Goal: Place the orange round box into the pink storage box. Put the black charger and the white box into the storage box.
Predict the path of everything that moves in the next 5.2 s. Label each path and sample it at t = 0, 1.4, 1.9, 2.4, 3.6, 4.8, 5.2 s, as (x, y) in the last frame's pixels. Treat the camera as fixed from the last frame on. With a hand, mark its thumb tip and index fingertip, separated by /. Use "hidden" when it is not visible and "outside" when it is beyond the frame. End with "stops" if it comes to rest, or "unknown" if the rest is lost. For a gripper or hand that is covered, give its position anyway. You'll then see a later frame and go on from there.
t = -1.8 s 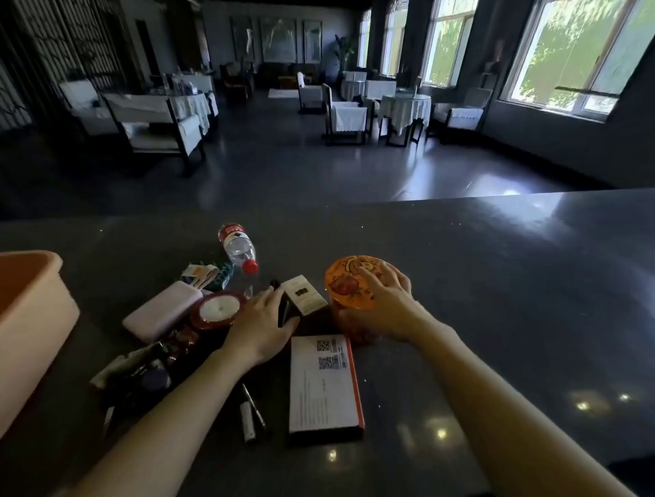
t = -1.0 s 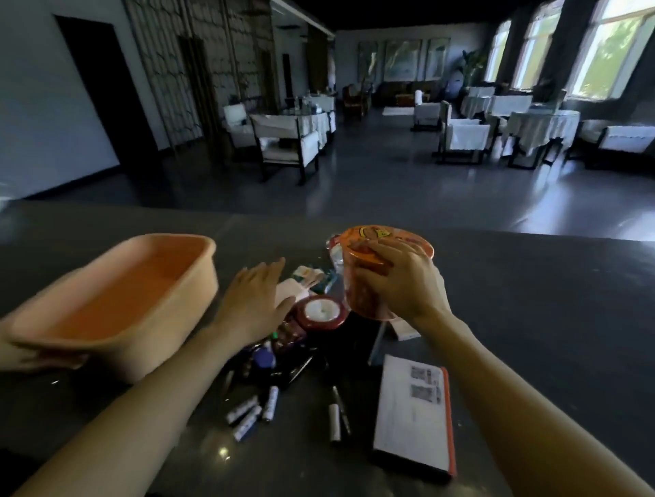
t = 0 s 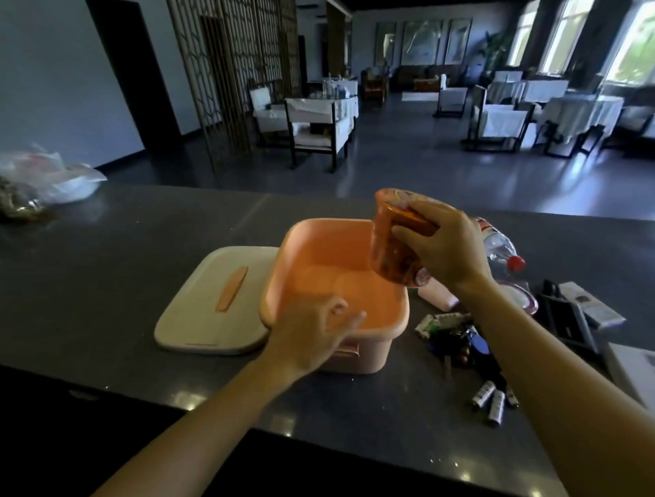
orange round noodle cup: (407, 238) (339, 255) stops
black charger with strap: (565, 323) (565, 323) (565, 323) (565, 323) (568, 316) (408, 257) (337, 287)
white and orange WiFi box: (635, 374) (635, 374) (635, 374) (635, 374) outside (525, 240) (404, 217)
left hand: (363, 312)/(350, 308) (302, 281)/(292, 238) (357, 259)/(342, 212) (596, 343)/(561, 273) (595, 343)/(555, 275) (413, 287)/(412, 215) (324, 309)/(346, 254)
right hand: (396, 228)/(405, 198) (322, 277)/(326, 239) (420, 245)/(435, 218) (653, 328)/outside outside (500, 237)/(517, 194) (388, 210)/(409, 179)

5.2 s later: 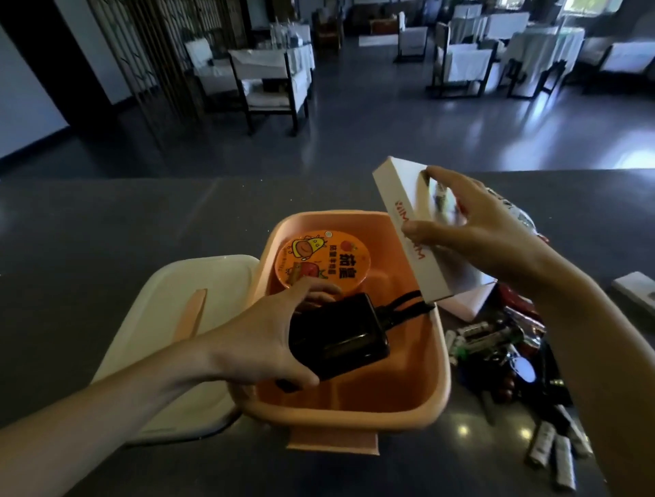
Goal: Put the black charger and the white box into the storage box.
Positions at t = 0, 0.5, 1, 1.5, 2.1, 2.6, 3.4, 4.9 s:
black charger with strap: (338, 336) (339, 367) (328, 381) (319, 382) stops
white and orange WiFi box: (432, 227) (385, 236) (384, 232) (383, 230) (405, 255) (413, 268) (382, 277) (381, 278)
left hand: (325, 384)/(349, 292) (316, 408)/(367, 316) (308, 409)/(370, 326) (338, 397)/(333, 317) (340, 284)/(328, 239) (311, 254)/(289, 217) (295, 246)/(283, 213) (578, 264)/(509, 220)
right hand: (411, 224)/(427, 161) (361, 233)/(374, 184) (363, 229)/(372, 184) (362, 228)/(373, 182) (363, 259)/(390, 211) (396, 244)/(406, 212) (371, 319)/(376, 227) (614, 269)/(601, 240)

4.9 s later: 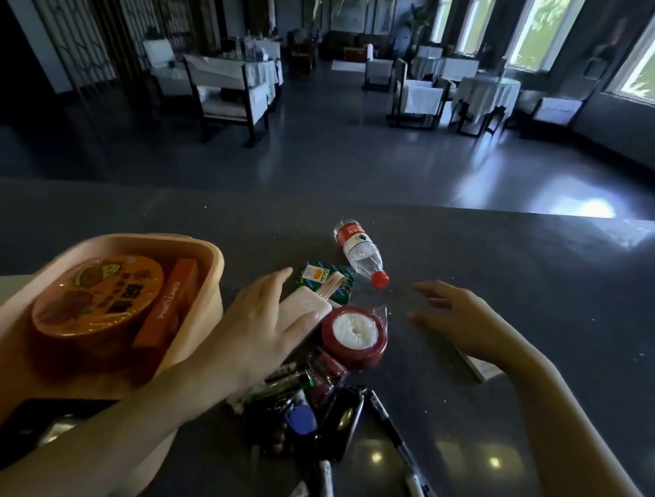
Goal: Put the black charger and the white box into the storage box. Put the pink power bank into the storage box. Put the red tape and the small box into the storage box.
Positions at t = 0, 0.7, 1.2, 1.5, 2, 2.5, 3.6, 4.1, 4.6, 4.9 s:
pink power bank: (302, 310) (302, 310) (251, 293) (45, 337) outside (0, 441) (26, 449) stops
red tape roll: (354, 334) (354, 334) (354, 334) (354, 334) (354, 334) (354, 334) (354, 334) (354, 334) (359, 334) (366, 325)
small white cigarette box: (481, 366) (481, 366) (481, 366) (481, 366) (481, 366) (481, 366) (481, 366) (481, 366) (481, 366) (462, 333)
left hand: (317, 314)/(295, 260) (311, 336)/(290, 265) (260, 336)/(229, 225) (59, 394)/(37, 247) outside/(23, 350) (8, 460)/(87, 346) outside/(58, 328) (321, 436)/(316, 351) (377, 367)/(345, 294) (385, 360)/(361, 280)
right hand: (404, 314)/(405, 284) (405, 311)/(400, 283) (350, 293)/(340, 228) (196, 306)/(210, 229) (176, 318)/(179, 275) (156, 320)/(159, 277) (162, 322)/(177, 282) (387, 341)/(392, 313) (417, 332)/(426, 294) (442, 354)/(463, 306)

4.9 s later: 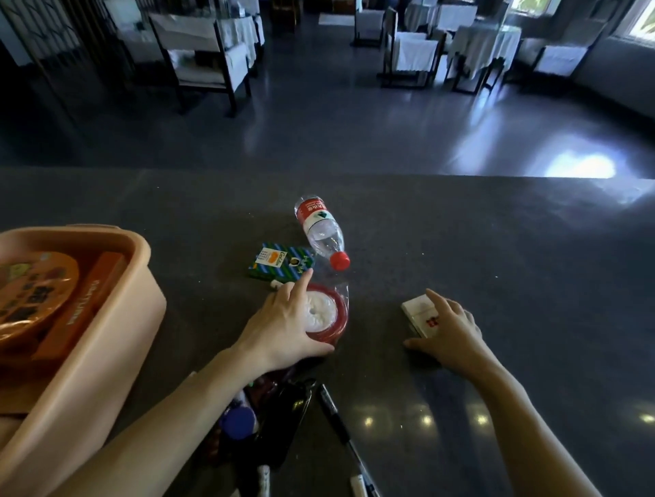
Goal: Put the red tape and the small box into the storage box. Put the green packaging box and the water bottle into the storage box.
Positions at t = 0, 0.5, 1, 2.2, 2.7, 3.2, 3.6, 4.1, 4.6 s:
red tape roll: (319, 313) (242, 288) outside outside stops
small white cigarette box: (424, 316) (362, 290) (107, 291) outside outside outside outside stops
left hand: (337, 350)/(312, 264) (262, 349)/(224, 224) outside outside outside outside outside outside/(52, 307) (250, 280)/(259, 221)
right hand: (404, 338)/(429, 285) (348, 297)/(358, 238) (63, 311)/(99, 214) outside outside outside outside (234, 333)/(230, 307) (329, 259)/(348, 225)

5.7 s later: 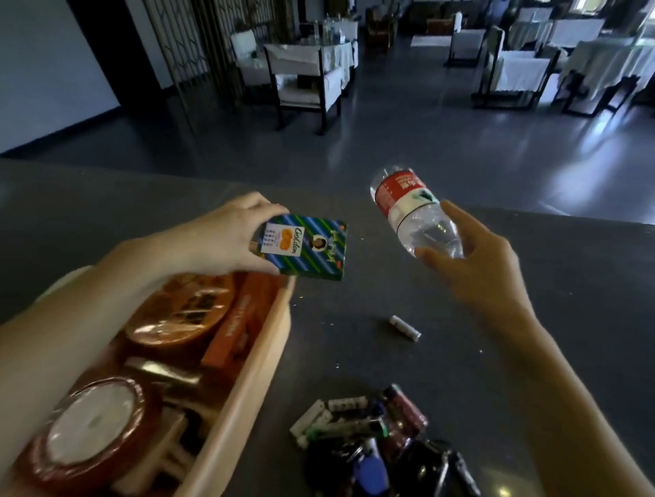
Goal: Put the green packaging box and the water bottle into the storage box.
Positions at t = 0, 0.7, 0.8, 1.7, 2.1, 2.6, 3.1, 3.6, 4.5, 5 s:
orange round noodle cup: (182, 310) (182, 310) (182, 310) (182, 310) (182, 310) (182, 310) (182, 310) (182, 310) (182, 310) (152, 332)
white and orange WiFi box: (242, 323) (242, 323) (242, 323) (242, 323) (242, 323) (215, 343) (83, 285) (98, 283) (165, 312) (221, 325)
green striped box: (302, 246) (131, 328) (122, 349) (10, 445) outside stops
water bottle with red label: (417, 215) (194, 298) (188, 307) (87, 323) (134, 309) (144, 314) (125, 310) (142, 369) outside outside
left hand: (283, 269)/(293, 205) (105, 355)/(152, 277) (96, 374)/(153, 295) outside/(70, 383) (176, 349)/(214, 310) (197, 338)/(226, 321) (12, 304)/(32, 247) (39, 316)/(50, 270) (86, 395)/(125, 338) (78, 335)/(148, 306)
right hand: (417, 250)/(444, 195) (203, 334)/(248, 270) (201, 342)/(243, 277) (154, 343)/(157, 286) (182, 336)/(223, 280) (193, 342)/(245, 286) (189, 338)/(244, 286) (182, 348)/(215, 350) (190, 326)/(215, 293) (218, 330)/(238, 308)

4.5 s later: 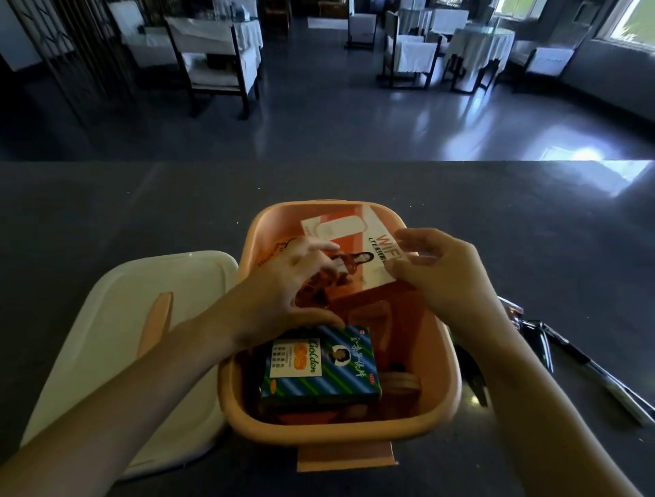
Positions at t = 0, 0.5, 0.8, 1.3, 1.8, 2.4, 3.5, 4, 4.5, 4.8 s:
orange round noodle cup: (281, 261) (324, 280) (320, 279) (311, 256) stops
white and orange WiFi box: (355, 251) (389, 259) (394, 256) (399, 243) (353, 271) (317, 289) (395, 269) (395, 265) (421, 270) (459, 234)
green striped box: (320, 364) (320, 364) (320, 364) (320, 364) (320, 364) (320, 364) (317, 375) (319, 369) (320, 348) (336, 310)
left hand: (349, 322)/(349, 273) (325, 272)/(334, 250) (318, 264)/(320, 241) (309, 287)/(310, 239) (269, 227)/(272, 206) (267, 229)/(281, 235) (312, 417)/(338, 319) (304, 427)/(335, 335) (308, 400)/(334, 288) (326, 347)/(340, 257)
right hand: (387, 256)/(393, 227) (405, 256)/(413, 237) (427, 243)/(428, 230) (442, 230)/(443, 225) (402, 248)/(396, 235) (352, 248)/(338, 235) (446, 218)/(447, 216) (450, 223)/(448, 215) (471, 227)/(471, 209) (516, 197)/(528, 192)

